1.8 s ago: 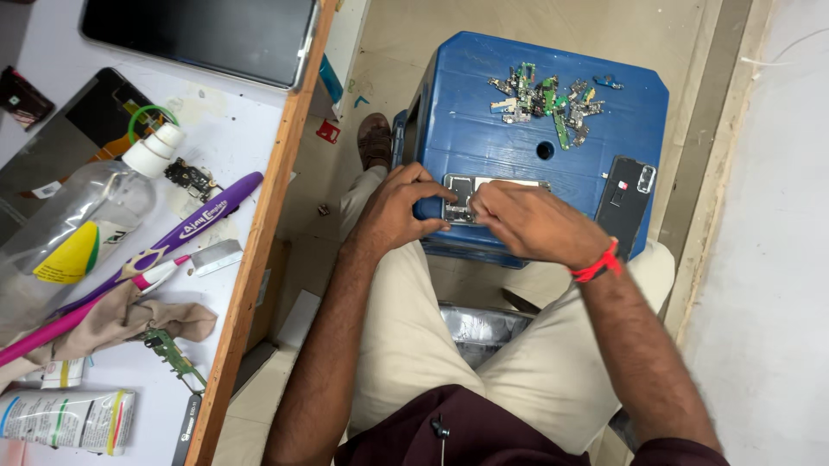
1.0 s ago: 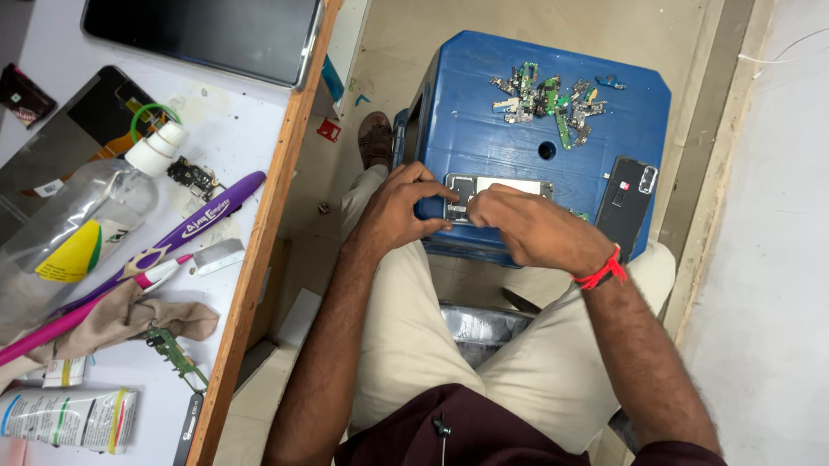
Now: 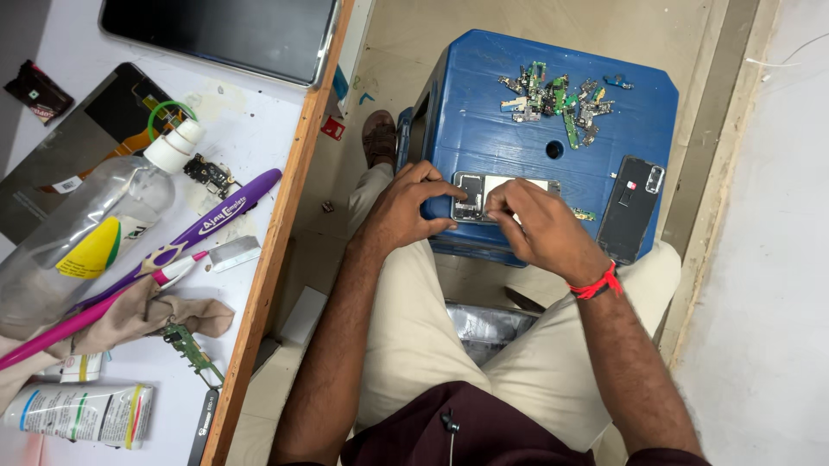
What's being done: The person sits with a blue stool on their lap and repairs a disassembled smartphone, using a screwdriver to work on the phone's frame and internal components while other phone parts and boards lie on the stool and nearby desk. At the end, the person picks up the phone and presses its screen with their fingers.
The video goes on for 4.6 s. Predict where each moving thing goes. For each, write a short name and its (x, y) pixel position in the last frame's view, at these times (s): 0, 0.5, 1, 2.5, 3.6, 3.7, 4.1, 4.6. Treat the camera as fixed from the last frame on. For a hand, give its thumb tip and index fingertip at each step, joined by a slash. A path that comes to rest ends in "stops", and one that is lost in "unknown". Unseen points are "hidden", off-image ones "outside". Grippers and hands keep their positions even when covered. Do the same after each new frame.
right hand: (489, 216)/(496, 205) (501, 216)/(504, 205) (480, 218)/(486, 202) (447, 213)/(462, 205) (453, 215)/(465, 200) (461, 221)/(462, 207) (470, 225)/(469, 214) (476, 218)/(475, 210)

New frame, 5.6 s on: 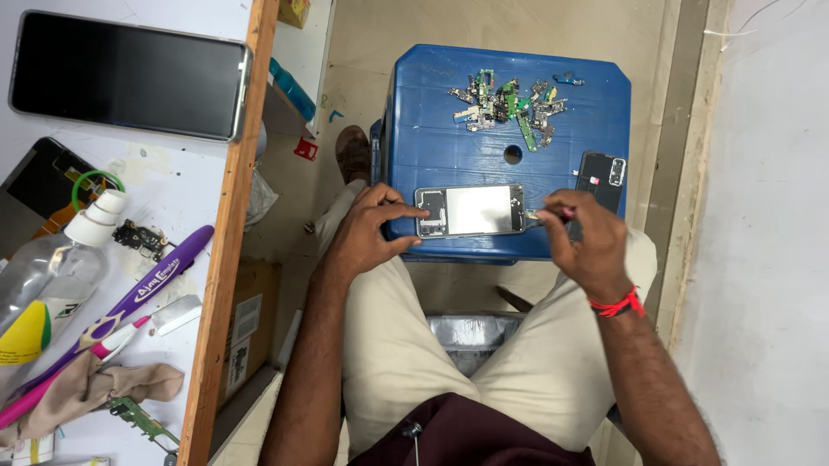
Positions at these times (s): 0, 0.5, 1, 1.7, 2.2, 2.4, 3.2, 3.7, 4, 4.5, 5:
small screwdriver with red cap: (552, 215) (556, 215) (548, 224) (542, 221) (546, 224) (546, 225) (549, 227) (588, 209) (509, 129) (452, 143) (459, 150)
left hand: (418, 250)/(425, 217) (418, 249)/(424, 216) (419, 249)/(425, 216) (418, 248)/(425, 215) (417, 248)/(426, 215) (417, 248)/(425, 214) (417, 248)/(425, 215) (418, 248)/(427, 215) (418, 247)/(427, 215) (416, 243)/(420, 209) (410, 217)/(407, 188)
right hand: (538, 211)/(552, 202) (541, 211)/(557, 200) (534, 221)/(542, 213) (537, 228)/(540, 214) (544, 231)/(554, 217) (549, 237)/(549, 231) (550, 234)/(554, 223) (571, 212)/(595, 190) (495, 159)/(499, 101) (450, 159)/(443, 133) (425, 196)/(430, 193)

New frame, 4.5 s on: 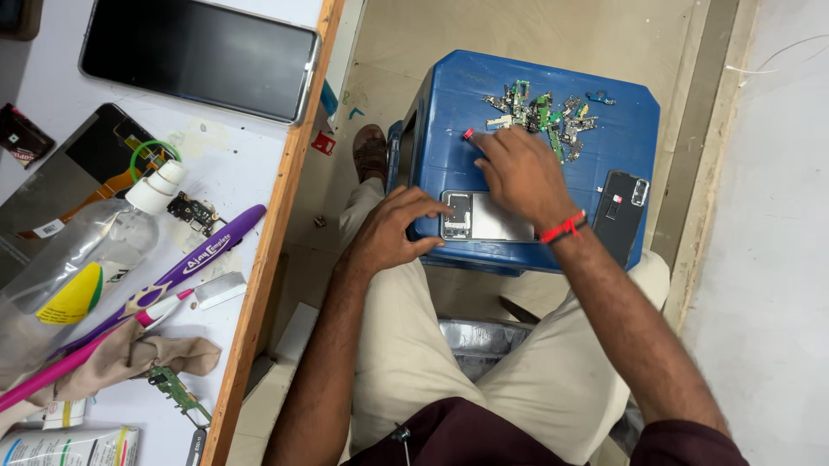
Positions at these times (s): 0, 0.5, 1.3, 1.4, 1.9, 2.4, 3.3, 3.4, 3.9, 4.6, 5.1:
left hand: (438, 246)/(446, 213) (433, 220)/(435, 190) (430, 216)/(439, 197) (433, 217)/(442, 199) (432, 217)/(441, 199) (435, 216)/(443, 199) (443, 211)/(444, 201) (443, 210)/(443, 203) (436, 204)/(432, 197) stops
right hand: (480, 166)/(477, 140) (451, 200)/(457, 197) (565, 209)/(574, 204) (601, 219)/(609, 220) (612, 233)/(615, 231) (609, 230)/(604, 226) (470, 199)/(477, 196) (471, 195)/(477, 193) (543, 204)/(550, 198) (626, 240)/(626, 236) (598, 261)/(595, 256)

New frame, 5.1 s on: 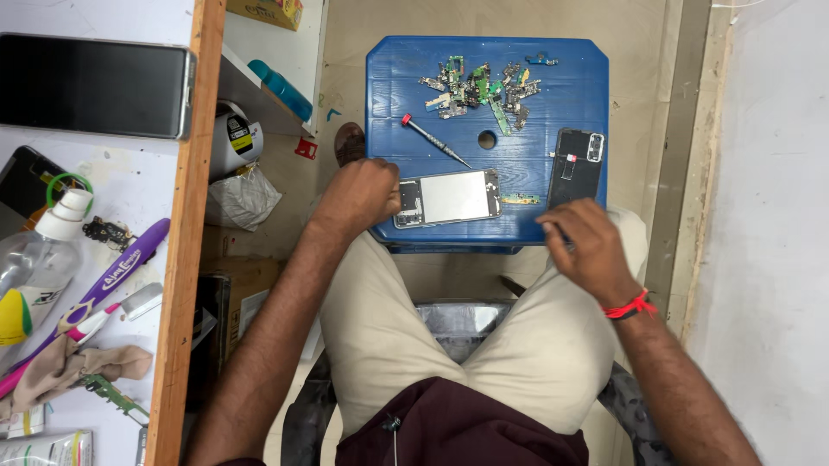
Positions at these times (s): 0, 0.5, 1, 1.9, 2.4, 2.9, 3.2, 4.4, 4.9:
left hand: (387, 192)/(384, 189) (390, 197)/(381, 188) (388, 191)/(383, 187) (396, 190)/(395, 180) (565, 210)/(562, 194) (530, 175)/(534, 166) (396, 198)/(396, 187) (387, 210)/(386, 198) (524, 223)/(525, 192)
right hand: (547, 226)/(542, 221) (458, 258)/(441, 220) (461, 255)/(443, 222) (462, 260)/(443, 224) (450, 262)/(439, 224) (454, 265)/(445, 240) (462, 260)/(443, 223) (458, 259)/(441, 222) (445, 259)/(437, 234)

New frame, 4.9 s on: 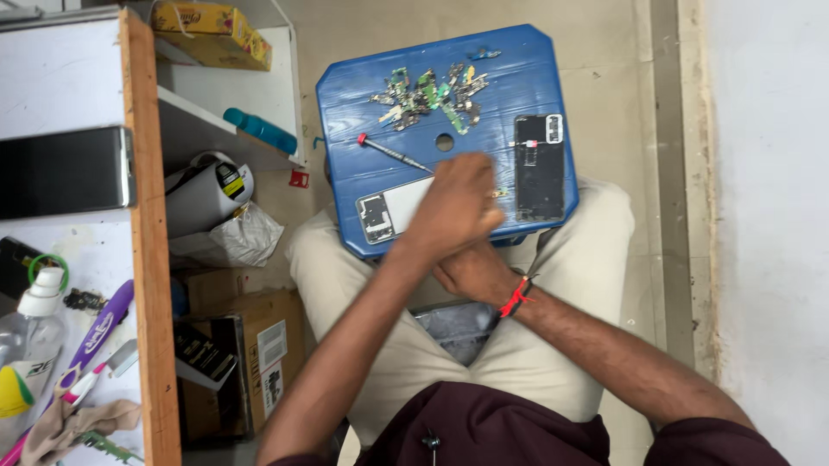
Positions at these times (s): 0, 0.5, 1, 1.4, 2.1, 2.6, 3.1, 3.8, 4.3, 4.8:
left hand: (494, 215)/(489, 184) (529, 189)/(528, 175) (541, 196)/(535, 170) (469, 178)/(468, 165) (367, 243)/(364, 240) (370, 243)/(362, 243) (369, 240)/(362, 239) (370, 242)/(360, 237) (377, 234)/(369, 234) (541, 194)/(534, 166)
right hand: (432, 263)/(420, 240) (432, 265)/(408, 230) (430, 262)/(407, 229) (434, 261)/(412, 235) (439, 257)/(411, 230) stops

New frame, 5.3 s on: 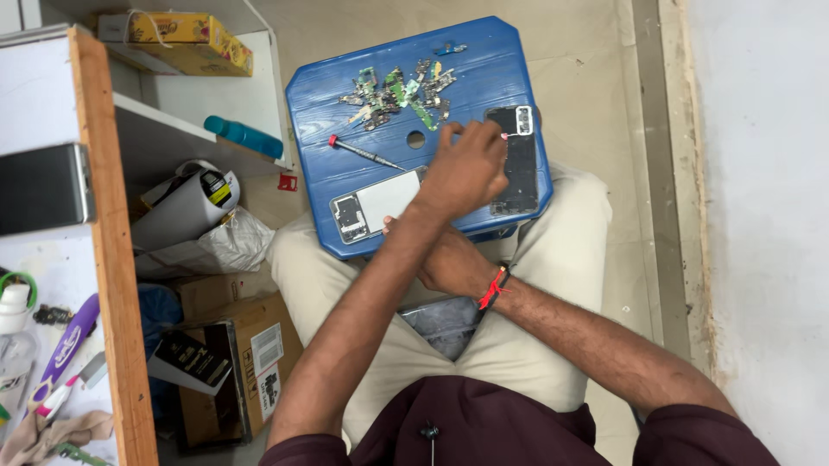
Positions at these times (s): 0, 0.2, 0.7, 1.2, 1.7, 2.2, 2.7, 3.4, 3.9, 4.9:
left hand: (500, 176)/(496, 158) (416, 178)/(417, 159) (363, 234)/(358, 230) (363, 234)/(363, 223) (361, 235)/(359, 229) (496, 194)/(496, 172) (500, 186)/(501, 171) (506, 182)/(501, 164) (373, 194)/(357, 175) (391, 229)/(368, 196)
right hand: (411, 258)/(387, 226) (419, 256)/(390, 231) (416, 256)/(385, 228) (418, 257)/(387, 229) (419, 257)/(387, 229) (415, 260)/(388, 228) (412, 261)/(385, 230) (423, 267)/(389, 230) (437, 186)/(428, 172) (422, 173)/(419, 154)

